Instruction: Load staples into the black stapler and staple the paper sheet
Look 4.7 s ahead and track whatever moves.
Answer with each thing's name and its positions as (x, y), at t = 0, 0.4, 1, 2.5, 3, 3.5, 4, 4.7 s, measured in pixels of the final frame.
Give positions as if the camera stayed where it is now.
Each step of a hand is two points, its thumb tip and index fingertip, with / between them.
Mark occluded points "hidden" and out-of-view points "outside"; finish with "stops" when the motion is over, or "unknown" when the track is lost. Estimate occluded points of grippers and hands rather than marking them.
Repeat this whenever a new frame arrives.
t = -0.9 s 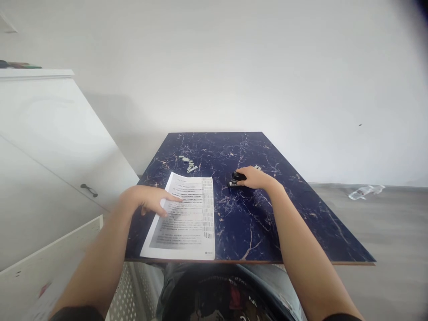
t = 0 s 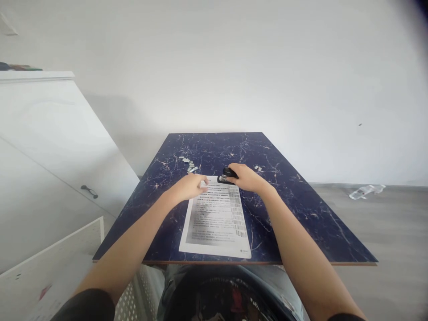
black stapler: (229, 176) (219, 179) (220, 176) (226, 171) (227, 171) (229, 169) (224, 165) (224, 170)
left hand: (207, 190)/(208, 183) (217, 188)/(218, 182) (212, 177)/(211, 174) (210, 177)/(208, 173) (209, 175)/(206, 171) (200, 169)/(205, 168) (195, 166)/(209, 170) (201, 171)/(208, 171)
right hand: (228, 178)/(231, 177) (219, 182)/(221, 180) (231, 159)/(225, 172) (238, 163)/(235, 168) (238, 165)/(235, 166) (240, 162)/(239, 164) (239, 159)/(236, 159) (236, 162)/(234, 160)

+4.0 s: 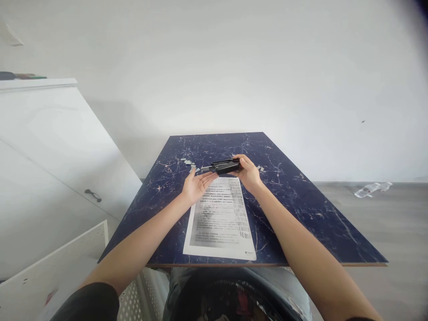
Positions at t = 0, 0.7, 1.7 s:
black stapler: (225, 166) (225, 170) (221, 185)
right hand: (240, 159)/(237, 159) (237, 162)/(235, 161) (226, 169)/(226, 175)

